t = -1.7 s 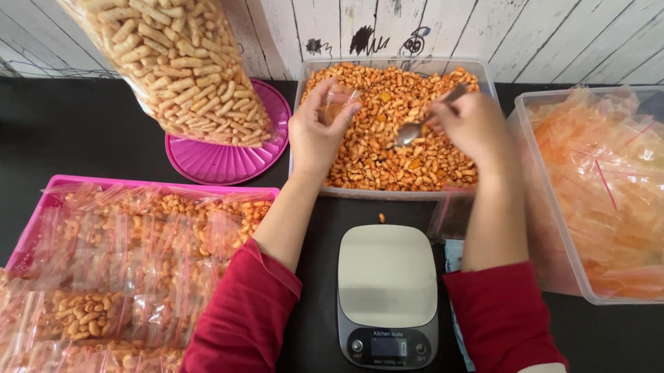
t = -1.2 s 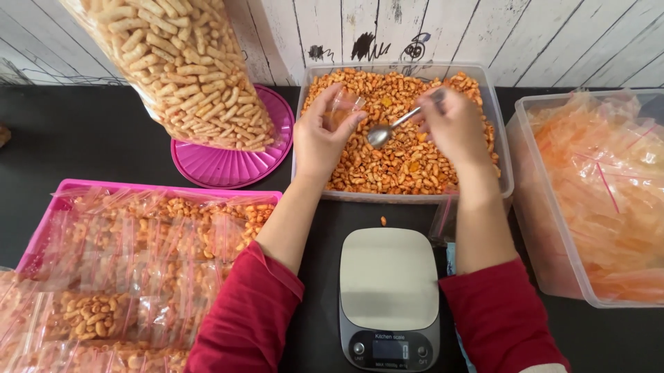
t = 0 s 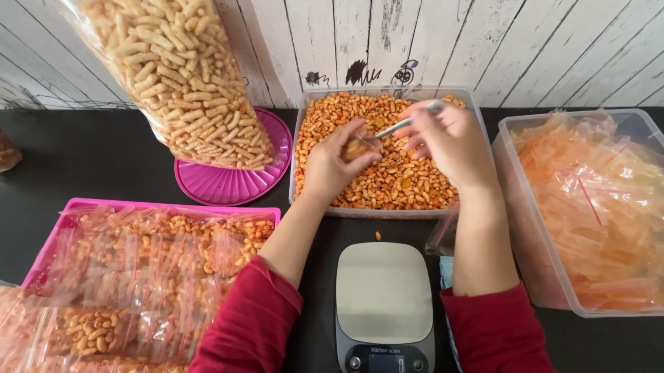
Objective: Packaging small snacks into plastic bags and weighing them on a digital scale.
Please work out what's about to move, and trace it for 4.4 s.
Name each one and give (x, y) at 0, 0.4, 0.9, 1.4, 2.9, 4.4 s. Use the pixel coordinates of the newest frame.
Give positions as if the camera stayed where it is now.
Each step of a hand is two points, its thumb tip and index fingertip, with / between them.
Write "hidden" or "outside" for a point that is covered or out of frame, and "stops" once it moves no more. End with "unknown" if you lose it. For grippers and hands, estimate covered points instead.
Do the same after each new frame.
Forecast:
metal spoon: (396, 126) (452, 99) (375, 151) (426, 119) (424, 100) (430, 118)
small clear zip bag of snacks: (358, 148) (350, 139) stops
left hand: (382, 159)/(364, 122) (368, 145)/(353, 116) (369, 143)/(347, 112) (374, 148)/(346, 111) (373, 149)/(351, 113) (369, 144)/(343, 108)
right hand: (416, 111)/(407, 115) (497, 80)/(479, 87) (391, 133)/(383, 142) (464, 101)/(450, 108) (466, 83)/(447, 92) (464, 99)/(450, 107)

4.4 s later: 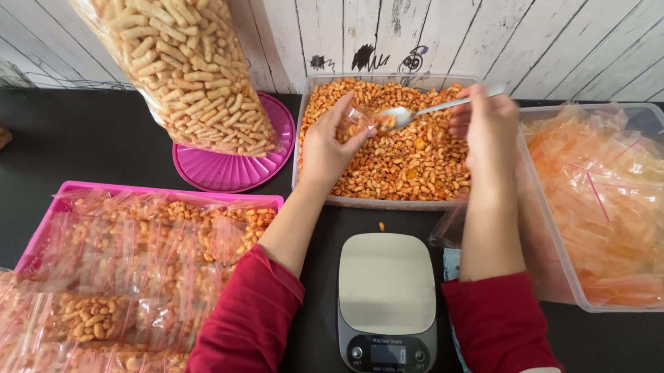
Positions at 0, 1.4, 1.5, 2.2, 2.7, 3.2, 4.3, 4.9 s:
metal spoon: (440, 107) (398, 135) (404, 133) (416, 100) (435, 94) (392, 191) (396, 195) (396, 195)
small clear zip bag of snacks: (357, 124) (342, 117) (342, 118) (358, 130) (343, 135) (340, 138) (384, 282) (387, 284)
left hand: (376, 133)/(350, 94) (361, 120)/(338, 91) (362, 119)/(339, 92) (379, 139)/(356, 99) (334, 114)/(337, 96) (341, 105)/(349, 94) (345, 226)/(345, 215) (372, 256)/(379, 239)
right hand: (477, 88)/(462, 96) (424, 117)/(414, 122) (431, 114)/(420, 119) (449, 81)/(435, 90) (470, 83)/(457, 84) (396, 220)/(387, 200) (421, 252)/(425, 236) (437, 244)/(437, 235)

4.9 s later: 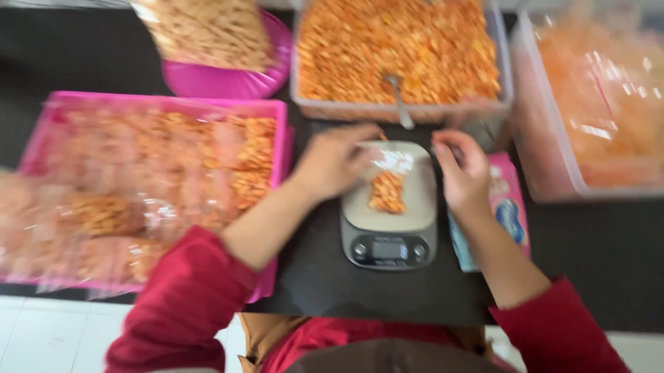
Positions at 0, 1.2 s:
small clear zip bag of snacks: (388, 183) (33, 211)
left hand: (374, 152)/(381, 136) (72, 223)/(72, 234)
right hand: (438, 146)/(438, 137) (447, 134)/(448, 128)

